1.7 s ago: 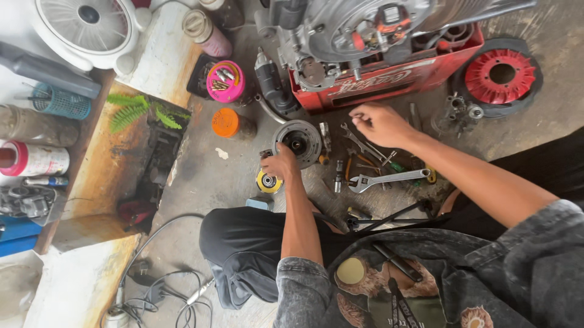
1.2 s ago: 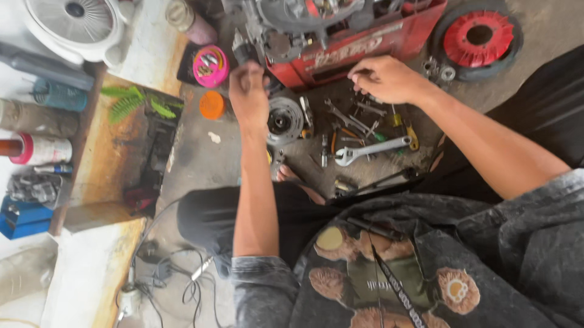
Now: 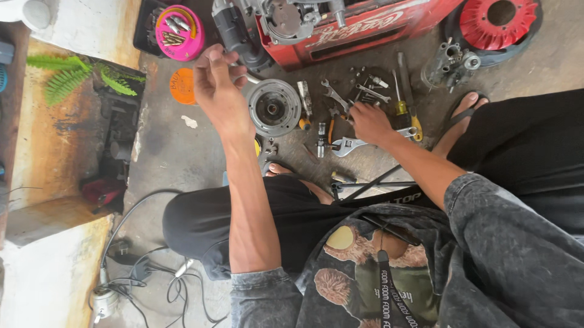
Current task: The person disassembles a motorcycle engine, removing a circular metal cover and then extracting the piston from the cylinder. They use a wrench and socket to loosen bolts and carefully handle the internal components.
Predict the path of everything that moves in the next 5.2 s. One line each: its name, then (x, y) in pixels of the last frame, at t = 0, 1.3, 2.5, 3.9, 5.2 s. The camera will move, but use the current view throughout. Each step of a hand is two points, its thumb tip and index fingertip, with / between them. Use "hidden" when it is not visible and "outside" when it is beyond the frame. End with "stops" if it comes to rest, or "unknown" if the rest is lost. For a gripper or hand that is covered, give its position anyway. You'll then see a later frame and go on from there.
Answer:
Y-shaped metal socket wrench: (363, 123) (337, 91) (323, 78) (316, 78) (318, 79)
left hand: (214, 54)/(222, 50) (316, 103)/(319, 101) (326, 90)/(329, 111) (303, 69)/(306, 94) (342, 95)/(310, 83)
right hand: (354, 123)/(352, 116) (346, 90)/(333, 68) (320, 71)/(321, 86) (311, 75)/(321, 93) (315, 67)/(311, 68)

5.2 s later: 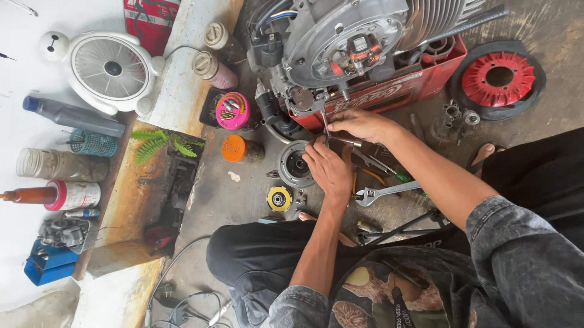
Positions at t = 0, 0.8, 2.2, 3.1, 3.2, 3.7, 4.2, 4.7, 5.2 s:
Y-shaped metal socket wrench: (328, 137) (324, 145) (301, 142) stops
left hand: (350, 147)/(323, 139) (320, 148)/(338, 152) (289, 152)/(288, 147) (284, 137)/(285, 130) (281, 138)/(284, 131) (273, 137)/(279, 139) (331, 155)/(296, 145) (295, 146)/(310, 146) (301, 145)/(318, 147)
right hand: (326, 128)/(323, 129) (320, 135)/(321, 142) (294, 139)/(305, 156) (301, 138)/(314, 155) (301, 139)/(314, 156) (302, 138)/(303, 143) (301, 132)/(299, 134) (296, 134)/(299, 139) (291, 137)/(301, 142)

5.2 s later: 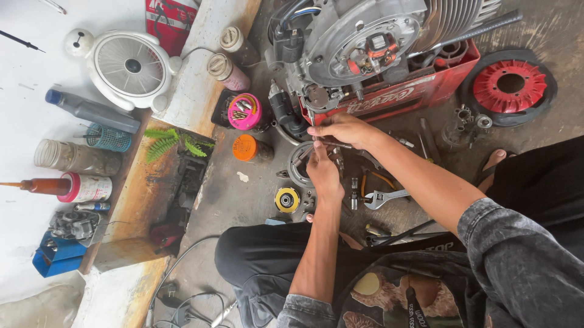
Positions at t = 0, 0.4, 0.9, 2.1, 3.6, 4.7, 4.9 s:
Y-shaped metal socket wrench: (318, 139) (319, 139) (344, 139) stops
left hand: (316, 142)/(332, 145) (317, 143)/(332, 144) (336, 151)/(332, 144) (333, 136)/(337, 144) (304, 148)/(312, 147) (304, 146)/(315, 142) (305, 146)/(316, 143)
right hand: (306, 134)/(316, 140) (306, 132)/(317, 140) (337, 130)/(337, 135) (336, 122)/(337, 132) (336, 122)/(344, 126) (332, 122)/(340, 124) (331, 121)/(333, 123)

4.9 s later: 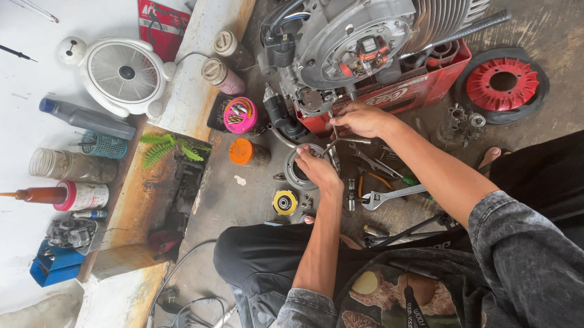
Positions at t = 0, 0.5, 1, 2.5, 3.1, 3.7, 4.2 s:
Y-shaped metal socket wrench: (338, 138) (340, 139) (338, 139) (374, 175) (379, 181) hidden hidden
left hand: (300, 148)/(311, 145) (293, 149)/(303, 144) (292, 148)/(302, 142) (294, 145)/(305, 138) (299, 133)/(306, 130) (290, 109)/(295, 107) (285, 110)/(294, 106)
right hand: (325, 123)/(327, 125) (326, 124)/(335, 125) (327, 122)/(331, 125) (364, 166)/(367, 158) (372, 172)/(377, 167) (337, 130)/(329, 115) (338, 116)/(331, 111)

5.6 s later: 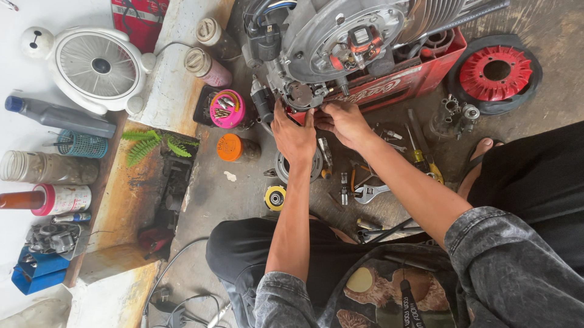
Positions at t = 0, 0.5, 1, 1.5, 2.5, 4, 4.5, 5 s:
left hand: (311, 111)/(278, 99) (309, 110)/(278, 100) (308, 109)/(278, 100) (310, 111)/(281, 102) (309, 112)/(286, 112) stops

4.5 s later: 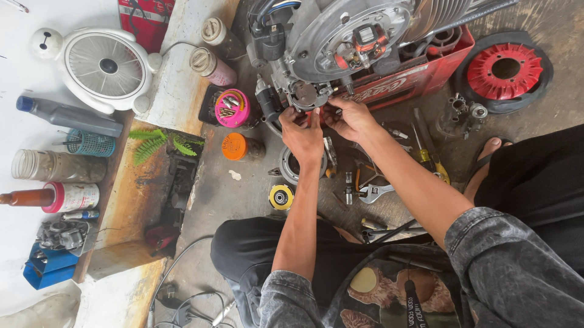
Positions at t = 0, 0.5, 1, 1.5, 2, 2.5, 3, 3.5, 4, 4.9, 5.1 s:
left hand: (314, 110)/(292, 110) (313, 109)/(291, 109) (314, 109)/(292, 110) (315, 109)/(292, 110) (315, 109)/(292, 110) (315, 109)/(291, 109) (315, 110)/(293, 110) (315, 110)/(291, 111) (314, 110)/(292, 110) (313, 110)/(292, 111) (301, 112)/(296, 115)
right hand: (327, 96)/(328, 101) (328, 96)/(330, 102) (329, 96)/(331, 101) (331, 97)/(331, 97) (327, 98)/(328, 99) (327, 95)/(330, 98) (326, 93)/(327, 95) (327, 99)/(329, 102) (328, 100)/(328, 102) (319, 102)/(320, 112) (319, 101)/(323, 113)

